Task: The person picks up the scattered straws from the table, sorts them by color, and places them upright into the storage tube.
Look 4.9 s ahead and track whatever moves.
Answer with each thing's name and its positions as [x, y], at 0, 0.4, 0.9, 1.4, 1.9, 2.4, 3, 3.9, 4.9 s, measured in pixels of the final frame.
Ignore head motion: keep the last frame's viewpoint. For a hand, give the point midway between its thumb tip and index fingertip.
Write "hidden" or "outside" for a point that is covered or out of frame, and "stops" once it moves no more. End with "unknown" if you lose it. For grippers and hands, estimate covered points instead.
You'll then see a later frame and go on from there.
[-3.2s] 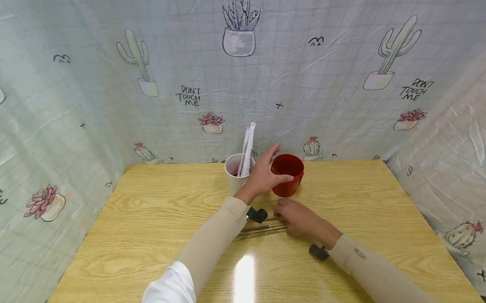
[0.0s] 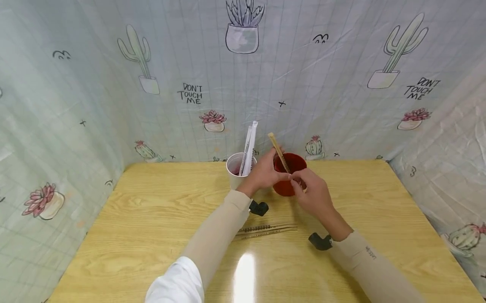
brown paper-wrapped straw: [260, 227] [260, 227] [260, 227] [260, 229] [269, 227] [286, 208] [309, 144] [286, 150] [286, 150]
right hand: [290, 182] [281, 217] [277, 228] [283, 229] [298, 229] [307, 215] [304, 167] [302, 169] [273, 224]

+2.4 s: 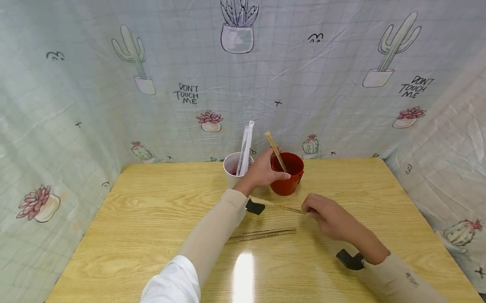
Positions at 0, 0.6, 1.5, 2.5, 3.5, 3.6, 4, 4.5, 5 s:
brown paper-wrapped straw: [283, 207] [305, 143] [283, 150] stops
brown paper-wrapped straw: [259, 233] [259, 233] [259, 233] [259, 233] [258, 236] [258, 235] [265, 230] [277, 208] [283, 196]
right hand: [304, 214] [301, 166] [299, 168] [270, 223] [268, 236] [270, 235] [283, 228] [295, 209] [300, 198]

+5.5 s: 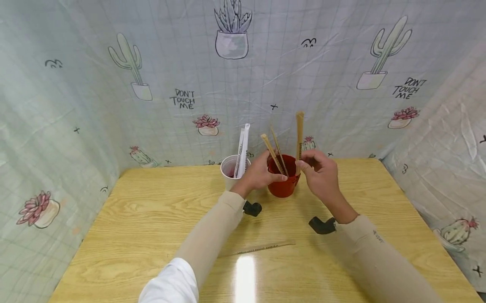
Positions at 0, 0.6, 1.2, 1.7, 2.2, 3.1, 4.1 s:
brown paper-wrapped straw: [300, 145] [278, 155] stops
brown paper-wrapped straw: [257, 249] [257, 249] [257, 249] [257, 249] [253, 247] [259, 239] [272, 190]
right hand: [296, 162] [281, 167] [279, 207] [273, 236] [265, 247] [284, 239] [290, 200]

